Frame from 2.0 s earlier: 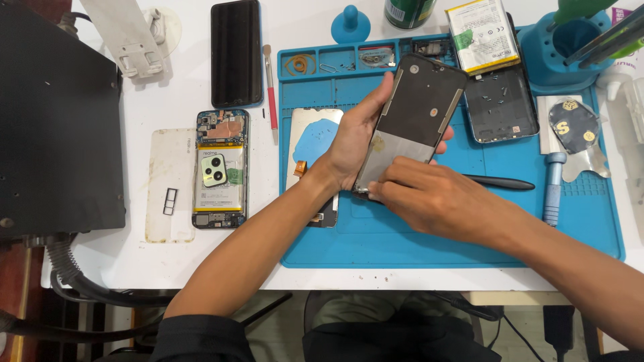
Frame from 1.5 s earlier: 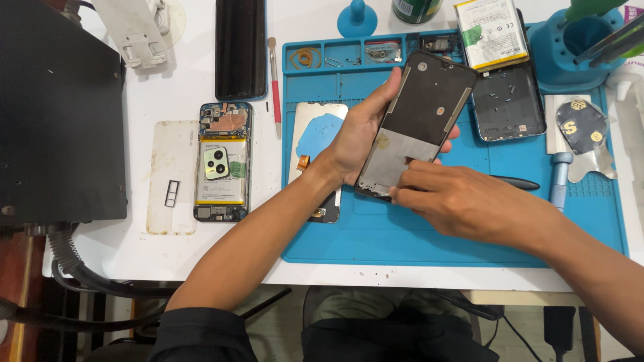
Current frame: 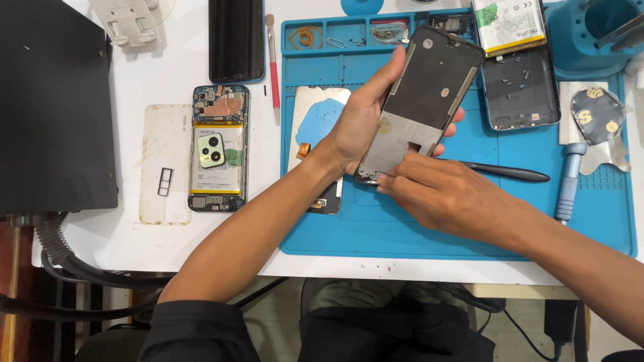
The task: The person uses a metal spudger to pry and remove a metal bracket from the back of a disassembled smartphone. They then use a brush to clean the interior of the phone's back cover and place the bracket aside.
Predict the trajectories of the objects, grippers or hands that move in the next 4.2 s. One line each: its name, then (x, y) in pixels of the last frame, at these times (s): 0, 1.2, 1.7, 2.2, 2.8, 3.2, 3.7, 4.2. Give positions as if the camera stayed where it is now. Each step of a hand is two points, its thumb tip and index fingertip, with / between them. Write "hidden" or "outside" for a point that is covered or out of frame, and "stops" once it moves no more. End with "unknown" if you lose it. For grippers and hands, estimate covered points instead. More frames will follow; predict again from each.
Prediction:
right hand: (391, 194)/(386, 185) (412, 200)/(392, 190) (391, 193)/(385, 184) (420, 200)/(402, 190) (383, 193)/(386, 183) (391, 194)/(389, 185) (381, 194)/(401, 193) (388, 200)/(392, 192)

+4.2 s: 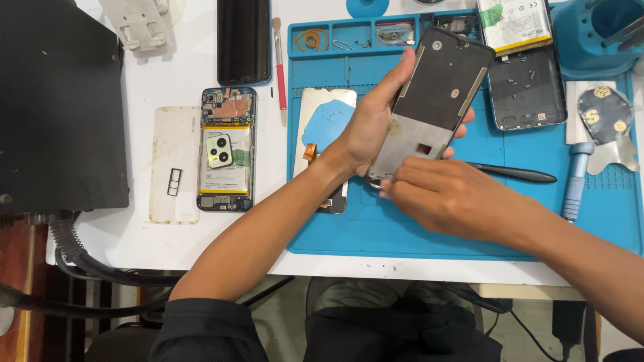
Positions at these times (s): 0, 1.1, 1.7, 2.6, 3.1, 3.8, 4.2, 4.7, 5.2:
right hand: (393, 200)/(398, 193) (437, 218)/(429, 209) (395, 206)/(397, 192) (391, 202)/(400, 193) (390, 194)/(401, 186) (394, 203)/(397, 190) (393, 189)/(408, 183) (396, 188)/(408, 185) (392, 201)/(399, 187)

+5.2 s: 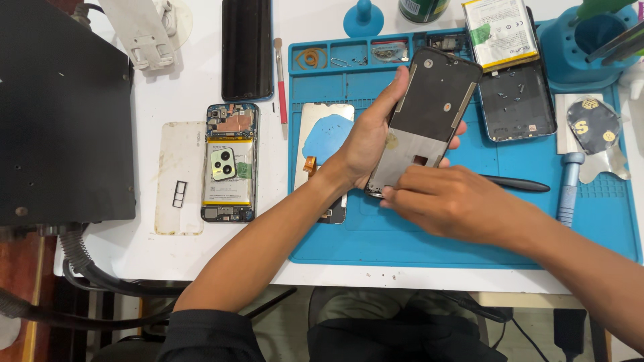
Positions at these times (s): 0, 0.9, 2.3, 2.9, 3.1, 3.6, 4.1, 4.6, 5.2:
black and silver phone midframe: (424, 127) (422, 126) (423, 126) (424, 126) (423, 126) (425, 126) (423, 129) (370, 79) (365, 74)
curved metal tweezers: hidden hidden (447, 202) (444, 206) (444, 207) (443, 209) (454, 208) (488, 130) (471, 150)
black cleaning brush: (491, 180) (491, 180) (491, 180) (491, 180) (491, 180) (491, 180) (491, 180) (491, 180) (470, 173)
left hand: (395, 71)/(458, 97) (395, 72)/(456, 95) (397, 73)/(458, 96) (396, 73)/(456, 97) (397, 71)/(457, 96) (399, 72)/(460, 97) (399, 74)/(459, 96) (319, 31)/(400, 35) (309, 33)/(395, 28)
right hand: (390, 211)/(396, 197) (417, 220)/(413, 204) (429, 220)/(422, 207) (430, 222)/(420, 212) (410, 220)/(401, 205) (428, 219)/(416, 206) (428, 221)/(431, 213) (447, 138)/(455, 122) (450, 184)/(453, 173)

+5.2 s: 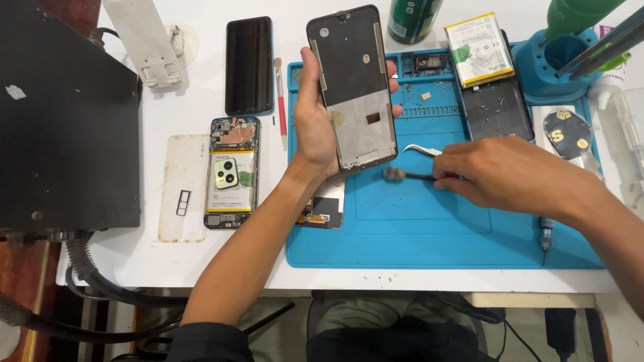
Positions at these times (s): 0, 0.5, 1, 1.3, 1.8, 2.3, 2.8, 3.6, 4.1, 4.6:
black and silver phone midframe: (353, 90) (325, 81) (336, 88) (348, 93) (355, 95) (367, 100) (372, 103) (373, 109) stops
black cleaning brush: (453, 179) (458, 160) (434, 171) (426, 183) (429, 189) (433, 184) (450, 174) (436, 187) (441, 178) (440, 189)
left hand: (302, 55)/(379, 50) (266, 55)/(344, 37) (274, 67)/(363, 57) (288, 73)/(378, 65) (293, 68)/(383, 64) (319, 76)/(398, 71) (320, 76)/(401, 74) (322, 80)/(402, 79) (324, 81)/(403, 79) (327, 81)/(404, 77)
right hand: (437, 192)/(440, 181) (454, 170)/(442, 152) (441, 187)/(414, 169) (431, 197)/(398, 180) (435, 201)/(400, 185) (435, 198)/(405, 182) (449, 185)/(422, 169) (434, 202)/(413, 190) (440, 193)/(414, 177) (440, 206)/(421, 188)

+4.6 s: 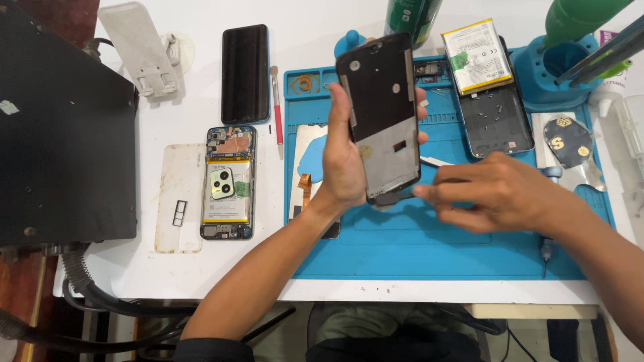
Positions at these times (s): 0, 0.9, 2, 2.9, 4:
black and silver phone midframe: (379, 118) (393, 126) (399, 131) (352, 99) (401, 134)
curved metal tweezers: (446, 164) (446, 164) (446, 164) (442, 160) (448, 143)
black cleaning brush: (443, 195) (460, 170) (444, 191) (455, 211) (455, 211)
left hand: (329, 89)/(407, 84) (343, 92)/(420, 97) (357, 91)/(425, 96) (296, 66)/(385, 64) (353, 94)/(434, 115)
right hand: (443, 212)/(423, 195) (445, 181)/(422, 168) (436, 207)/(416, 192) (444, 173)/(448, 158) (439, 151)/(443, 134)

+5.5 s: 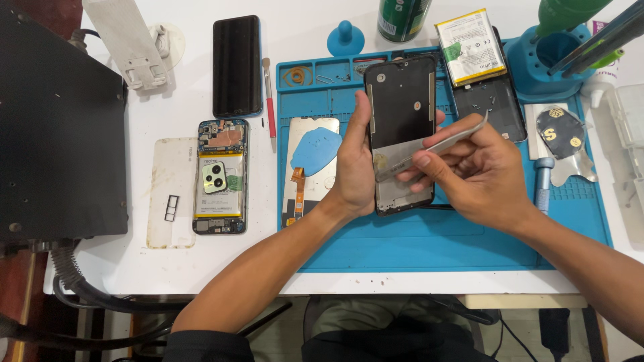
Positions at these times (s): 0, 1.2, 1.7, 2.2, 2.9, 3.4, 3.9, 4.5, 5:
black and silver phone midframe: (401, 136) (394, 129) (393, 127) (380, 120) (377, 120) stops
curved metal tweezers: (435, 150) (409, 184) (400, 197) (391, 205) (390, 207) (396, 206) (389, 213) stops
left hand: (358, 91)/(440, 121) (344, 87)/(420, 93) (344, 88)/(418, 89) (329, 85)/(405, 83) (326, 86)/(401, 85) (326, 90)/(401, 84) (321, 86)/(398, 84) stops
right hand: (424, 160)/(431, 146) (405, 198)/(405, 180) (394, 209)/(406, 212) (390, 221)/(397, 220) (390, 224)/(397, 225) (393, 220)/(401, 222) (391, 231)/(399, 232) stops

